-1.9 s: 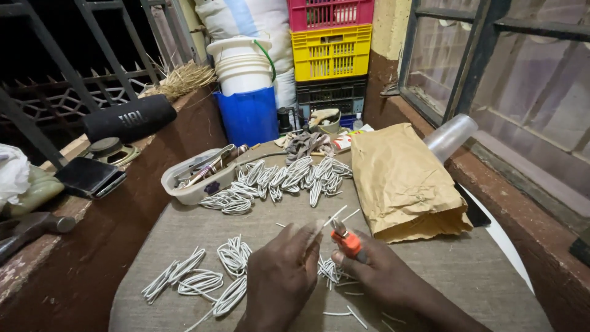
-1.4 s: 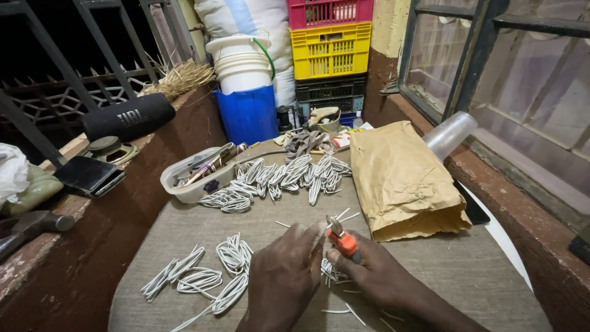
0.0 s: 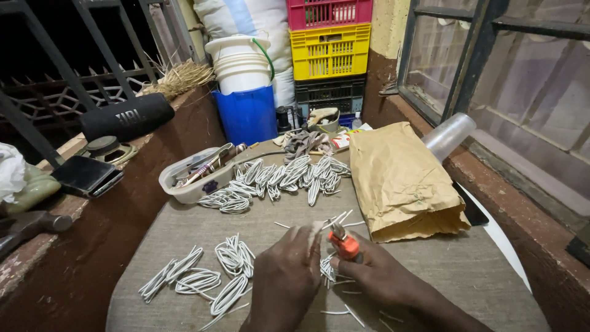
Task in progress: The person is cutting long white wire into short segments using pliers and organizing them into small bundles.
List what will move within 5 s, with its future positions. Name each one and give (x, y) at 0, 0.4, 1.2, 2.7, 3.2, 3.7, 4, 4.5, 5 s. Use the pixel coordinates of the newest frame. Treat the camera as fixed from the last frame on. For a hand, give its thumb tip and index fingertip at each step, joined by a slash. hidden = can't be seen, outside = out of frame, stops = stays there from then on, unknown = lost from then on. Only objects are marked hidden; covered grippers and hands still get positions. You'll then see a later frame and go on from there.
orange-handled cutting pliers: (345, 245) (343, 245) (356, 241) (357, 242) (365, 240) (352, 245) (344, 253) (349, 261) (333, 254)
long white wire: (324, 227) (324, 229) (325, 226) (338, 232) (340, 237) (325, 231) (323, 231) (326, 247) (312, 236)
left hand: (318, 242)/(314, 226) (321, 249)/(317, 228) (318, 239)/(320, 227) (333, 249)/(333, 229) (334, 250)/(336, 238) (324, 237)/(327, 241) (323, 237)/(331, 231) (334, 251)/(343, 233) (317, 243)/(321, 234)
right hand: (330, 261)/(317, 247) (327, 258)/(317, 253) (341, 244)/(340, 276) (338, 245)/(351, 263) (344, 237)/(346, 219) (331, 249)/(348, 278) (337, 267)/(322, 294) (346, 292)/(333, 307) (327, 283)/(323, 289)

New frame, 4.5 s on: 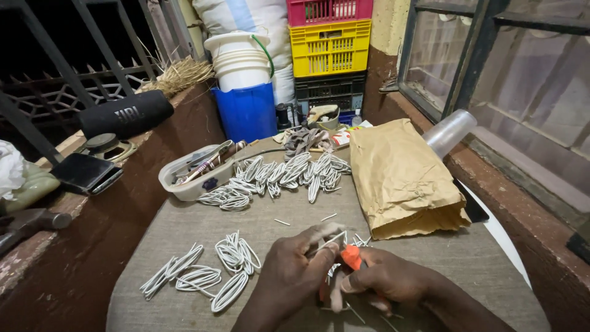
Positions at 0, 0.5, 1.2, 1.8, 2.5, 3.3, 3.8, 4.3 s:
orange-handled cutting pliers: (349, 257) (333, 250) (336, 240) (337, 245) (346, 233) (350, 234) (343, 240) (338, 247)
long white wire: (326, 243) (312, 233) (308, 218) (314, 227) (312, 225) (315, 221) (316, 225) (317, 231)
left hand: (334, 247)/(343, 229) (317, 239)/(321, 231) (301, 225)/(308, 225) (311, 233)/(315, 235) (308, 237)/(310, 226) (305, 231)/(318, 221) (314, 236)/(314, 221) (320, 243)/(313, 231)
right hand: (346, 288)/(333, 302) (327, 278)/(323, 285) (329, 257)/(318, 247) (328, 263)/(333, 257) (334, 249)/(341, 250) (334, 250)/(330, 266) (334, 262)/(330, 259) (329, 262)/(319, 251)

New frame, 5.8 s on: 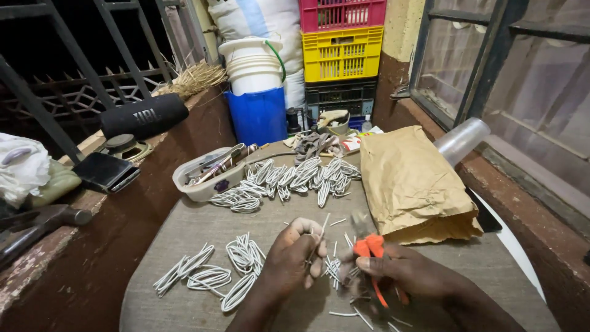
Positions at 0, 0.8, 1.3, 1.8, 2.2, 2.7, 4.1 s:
orange-handled cutting pliers: (369, 247) (357, 291) stops
long white wire: (321, 236) (342, 249) (335, 263) (341, 270) (316, 262) (363, 240) (368, 246)
left hand: (316, 236)/(324, 243) (347, 252)/(335, 270) (323, 229)/(323, 257) (332, 235)/(326, 267) (255, 216)/(277, 238) (345, 258)/(341, 231) (360, 259)/(363, 250)
right hand: (360, 262)/(341, 267) (349, 246)/(353, 263) (348, 231)/(357, 255) (352, 236)/(356, 277) (346, 233)/(340, 268) (396, 209)/(397, 242) (394, 211)/(382, 210)

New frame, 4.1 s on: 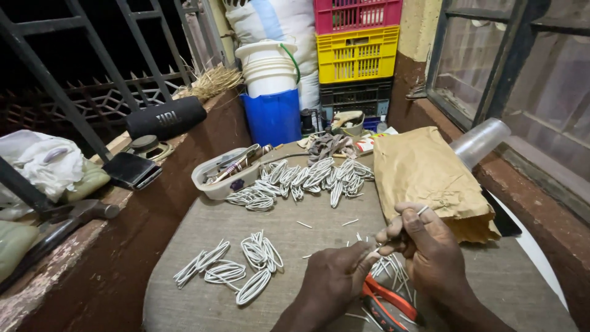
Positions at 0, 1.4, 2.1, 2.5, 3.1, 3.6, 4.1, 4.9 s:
orange-handled cutting pliers: (372, 290) (372, 290) (372, 290) (366, 287) (363, 258) (343, 245) (368, 229) (360, 238)
long white wire: (382, 246) (384, 237) (377, 235) (323, 222) (336, 224) (312, 214) (326, 215) (336, 222)
left hand: (374, 258)/(377, 249) (372, 252)/(377, 264) (362, 250)/(368, 259) (322, 227)/(329, 213) (343, 229)/(348, 238) (320, 218)/(323, 234) (321, 221)/(327, 233) (331, 228)/(337, 227)
right hand: (408, 212)/(397, 211) (377, 244)/(387, 221) (367, 243)/(382, 225) outside/(385, 293) (371, 260)/(362, 260) (356, 280)/(364, 264) (366, 247)/(371, 241) (360, 255)/(361, 245)

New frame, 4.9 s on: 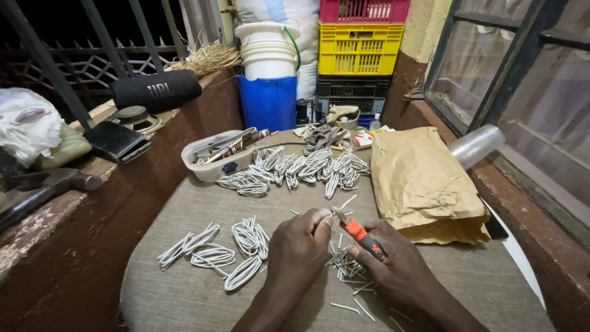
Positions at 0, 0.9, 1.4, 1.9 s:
orange-handled cutting pliers: (356, 231) (374, 223) (377, 230) (376, 231)
left hand: (328, 219)/(332, 219) (329, 226)/(329, 222) (337, 226)/(349, 218) (336, 222)/(343, 215)
right hand: (352, 248)/(353, 239) (362, 239)/(362, 237) (362, 242)/(356, 254) (368, 245)/(358, 216)

